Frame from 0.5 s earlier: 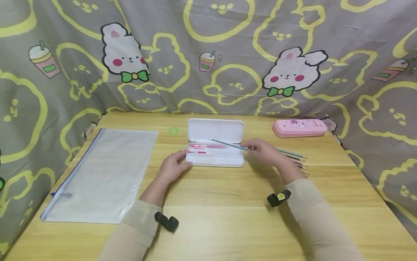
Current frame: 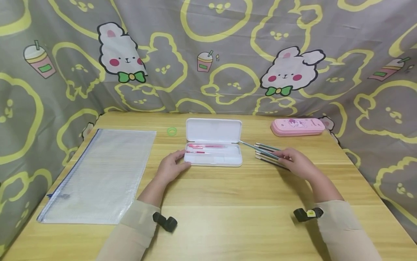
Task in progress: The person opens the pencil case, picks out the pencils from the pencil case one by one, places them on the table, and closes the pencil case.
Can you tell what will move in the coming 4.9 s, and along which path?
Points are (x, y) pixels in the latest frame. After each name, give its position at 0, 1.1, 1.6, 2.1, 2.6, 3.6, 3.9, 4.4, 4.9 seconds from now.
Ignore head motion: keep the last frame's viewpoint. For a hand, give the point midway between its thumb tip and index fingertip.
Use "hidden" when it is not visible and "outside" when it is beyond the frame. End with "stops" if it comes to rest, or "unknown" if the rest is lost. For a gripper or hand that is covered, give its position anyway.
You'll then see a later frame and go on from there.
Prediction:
teal striped pencil: (261, 150) (276, 169) stops
right hand: (277, 157) (294, 175) (294, 177) (292, 172) (275, 156) (241, 121) (240, 122) (242, 137) (241, 154)

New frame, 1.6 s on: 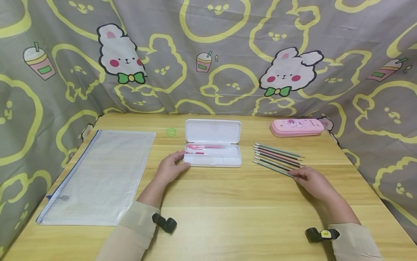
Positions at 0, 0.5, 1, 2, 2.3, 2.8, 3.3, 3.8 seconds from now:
right hand: (293, 177) (292, 173) (274, 156) (240, 121) (239, 123) (241, 138) (240, 155) (238, 155)

